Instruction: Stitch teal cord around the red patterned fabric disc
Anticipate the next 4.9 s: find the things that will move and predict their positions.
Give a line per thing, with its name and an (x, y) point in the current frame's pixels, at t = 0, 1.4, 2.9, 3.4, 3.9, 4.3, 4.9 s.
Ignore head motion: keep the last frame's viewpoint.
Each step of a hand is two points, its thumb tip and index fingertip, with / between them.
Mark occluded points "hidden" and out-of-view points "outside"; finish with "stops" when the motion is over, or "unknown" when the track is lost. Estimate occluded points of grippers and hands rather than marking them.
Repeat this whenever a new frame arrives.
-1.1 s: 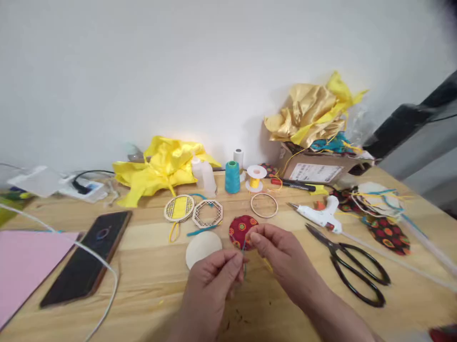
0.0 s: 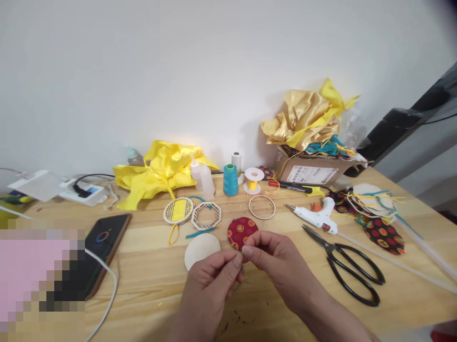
long teal cord: (242, 268) (266, 243) (253, 291) (258, 295) (255, 300) (246, 298) (250, 302)
thin wooden ring: (261, 207) (261, 207) (261, 207) (261, 207) (258, 208) (274, 214) (271, 215)
left hand: (246, 255)/(247, 272) (205, 215)/(215, 190) (227, 234)/(232, 237) (231, 233)/(236, 239) (221, 231)/(227, 236) (213, 229)/(219, 233) (243, 254)/(247, 271)
right hand: (240, 247)/(246, 255) (294, 254)/(305, 267) unknown

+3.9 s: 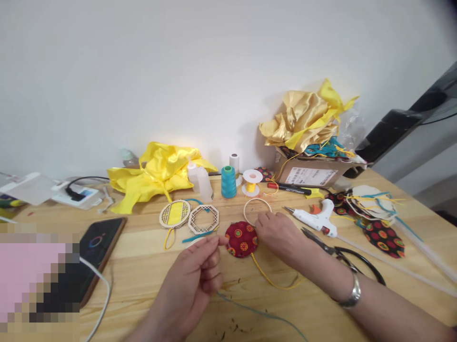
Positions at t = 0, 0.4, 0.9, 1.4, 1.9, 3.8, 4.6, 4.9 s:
long teal cord: (253, 310) (244, 308) (249, 312) (248, 313) (243, 310) (239, 308) stops
black scissors: (346, 256) (346, 256) (346, 256) (346, 256) (325, 248) hidden (275, 287) (276, 286)
thin wooden ring: (257, 211) (273, 217) stops
left hand: (219, 236)/(225, 242) (210, 234)/(217, 239) (242, 260)/(246, 278) (237, 255)/(241, 261) (231, 254)/(233, 259) (234, 264)/(239, 272) (232, 262)/(236, 272) (229, 263)/(234, 273)
right hand: (268, 228)/(264, 231) (286, 230)/(278, 234) (227, 258)/(223, 262) (234, 247)/(233, 253) (324, 250)/(319, 241) unknown

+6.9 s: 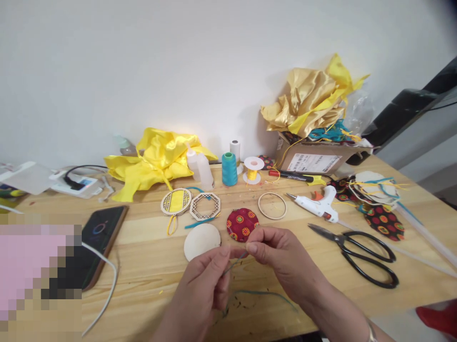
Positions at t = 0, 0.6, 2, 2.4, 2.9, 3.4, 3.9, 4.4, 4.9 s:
long teal cord: (246, 292) (247, 292) (232, 294) (224, 293) (220, 233) (232, 294) (241, 298) (237, 293) (238, 292)
left hand: (232, 245)/(245, 257) (229, 246)/(237, 256) (216, 233)/(221, 237) (222, 238)/(227, 245) (215, 239)/(223, 243) (222, 234)/(231, 230) (244, 240)/(248, 248) (236, 238)/(241, 244) (239, 244)/(246, 246)
right hand: (242, 245)/(249, 253) (240, 259)/(231, 236) (269, 224)/(266, 232) (244, 156)/(245, 167) unknown

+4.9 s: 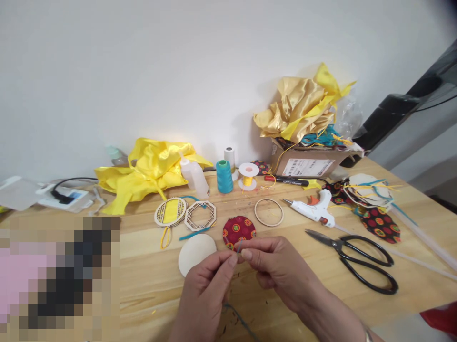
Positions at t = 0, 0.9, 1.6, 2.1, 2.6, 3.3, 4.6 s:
long teal cord: (234, 310) (234, 311) (235, 312) (236, 313) (237, 314) (256, 281) (244, 287)
left hand: (235, 257)/(242, 257) (237, 258)/(245, 261) (237, 259)/(245, 268) (238, 258)/(247, 265) (242, 260)/(252, 271) (244, 288)/(251, 341) (252, 260)/(258, 276)
right hand: (238, 252)/(235, 250) (236, 255)/(234, 255) (238, 250)/(239, 262) (238, 249)/(239, 260) (242, 248)/(248, 257) (266, 235)/(273, 249) outside

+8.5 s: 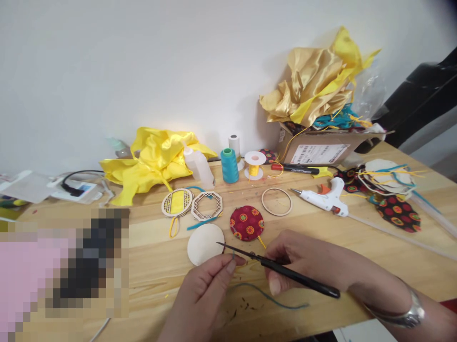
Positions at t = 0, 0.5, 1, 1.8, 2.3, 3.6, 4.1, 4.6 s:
long teal cord: (251, 286) (253, 286) (252, 287) (256, 290) (253, 290) (246, 292) (243, 294) (240, 296)
black scissors: (282, 270) (303, 290) (361, 246) (372, 253) stops
left hand: (239, 261)/(246, 266) (232, 254)/(237, 258) (235, 252)/(241, 255) (241, 261)/(249, 270) (238, 266)/(243, 279) (217, 264)/(228, 270) unknown
right hand: (265, 288)/(286, 289) (303, 304)/(313, 307) (354, 239)/(349, 236) (247, 255)/(253, 268) (247, 228)/(248, 238) (232, 212)/(235, 218) (223, 133)/(224, 140) unknown

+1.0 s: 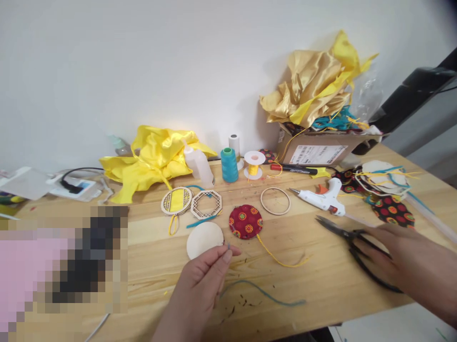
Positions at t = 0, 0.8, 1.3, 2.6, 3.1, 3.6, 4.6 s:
long teal cord: (250, 283) (254, 286) (251, 286) (244, 288) (241, 290) (239, 291) (253, 286)
black scissors: (356, 243) (364, 248) stops
left hand: (233, 249)/(239, 253) (239, 258)/(248, 266) (236, 262)/(241, 276) (216, 260)/(226, 267) unknown
right hand: (349, 238)/(345, 235) (245, 252)/(251, 264) (245, 226)/(246, 236) (231, 211)/(234, 217) (223, 132)/(224, 139) unknown

